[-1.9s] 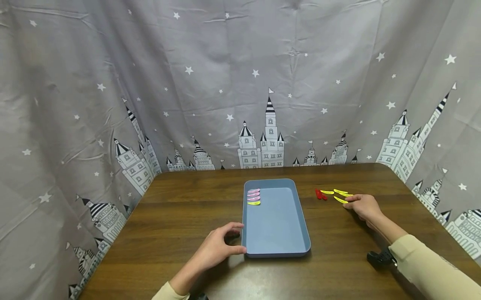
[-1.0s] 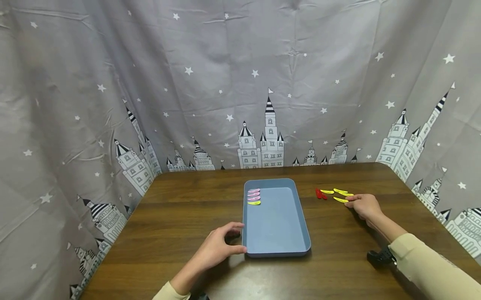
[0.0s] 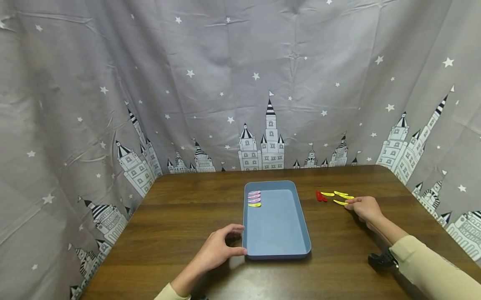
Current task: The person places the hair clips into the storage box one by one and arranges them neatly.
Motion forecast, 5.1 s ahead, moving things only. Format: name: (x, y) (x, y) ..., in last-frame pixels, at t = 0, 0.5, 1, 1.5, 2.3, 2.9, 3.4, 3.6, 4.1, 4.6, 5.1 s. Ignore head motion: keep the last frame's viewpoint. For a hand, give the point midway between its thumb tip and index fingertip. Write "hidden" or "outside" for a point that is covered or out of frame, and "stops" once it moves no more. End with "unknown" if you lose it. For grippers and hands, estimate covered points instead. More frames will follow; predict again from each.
yellow hair clip: (340, 203) (339, 201) (336, 198) (328, 193) (317, 188) (307, 185) (297, 185) (292, 184) (283, 186) (274, 190) (265, 194)
right hand: (335, 205) (334, 203) (329, 199) (323, 194) (312, 188) (303, 186) (293, 185) (288, 185) (279, 186) (271, 190) (261, 195)

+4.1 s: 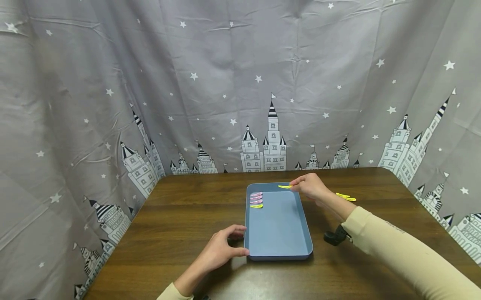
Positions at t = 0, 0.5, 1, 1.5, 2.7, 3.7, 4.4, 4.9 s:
yellow hair clip: (285, 187) (276, 191) (267, 195) (260, 201) (257, 210) stops
right hand: (281, 187) (273, 191) (263, 196) (256, 201) (252, 209) (252, 209) (262, 196) (279, 191)

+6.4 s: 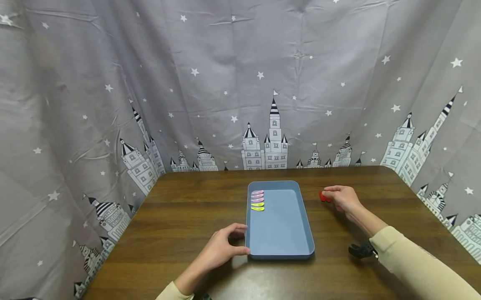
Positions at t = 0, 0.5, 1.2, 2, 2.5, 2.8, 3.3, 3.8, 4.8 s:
red hair clip: (327, 198) (327, 198) (326, 197) (325, 196) (325, 196) (323, 194) (318, 190) (309, 182) (286, 180)
right hand: (313, 191) (317, 197) (318, 202) (319, 201) (319, 200) (317, 198) (311, 192) (304, 185) (279, 182)

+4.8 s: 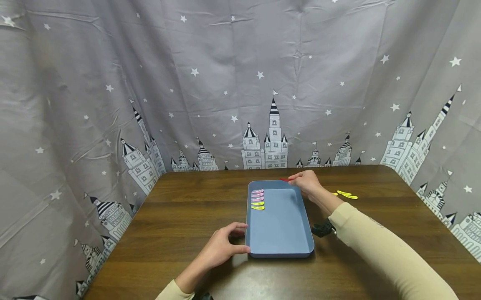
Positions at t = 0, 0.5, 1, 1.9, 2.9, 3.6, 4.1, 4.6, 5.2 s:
red hair clip: (286, 179) (275, 182) (269, 188) stops
right hand: (279, 182) (269, 185) (264, 190) stops

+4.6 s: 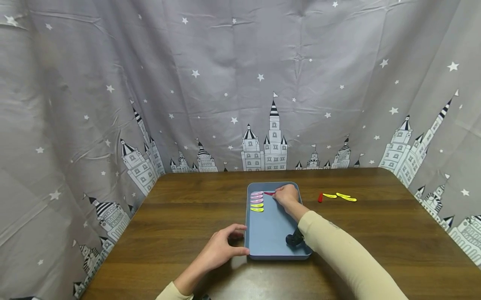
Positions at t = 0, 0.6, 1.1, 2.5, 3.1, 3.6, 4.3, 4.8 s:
right hand: (265, 194) (265, 194) (265, 194) (287, 188) (302, 193) (310, 198) stops

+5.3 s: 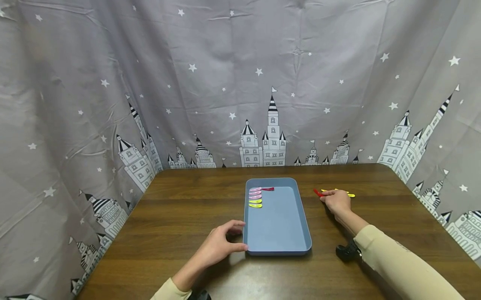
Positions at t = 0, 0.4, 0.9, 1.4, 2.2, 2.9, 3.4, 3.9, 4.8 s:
red hair clip: (318, 193) (318, 193) (317, 193) (317, 195) (314, 184) (298, 179) (287, 179) (277, 183) (270, 190)
right hand: (311, 197) (311, 197) (312, 197) (312, 197) (308, 186) (294, 181) (282, 182) (272, 184) (264, 190)

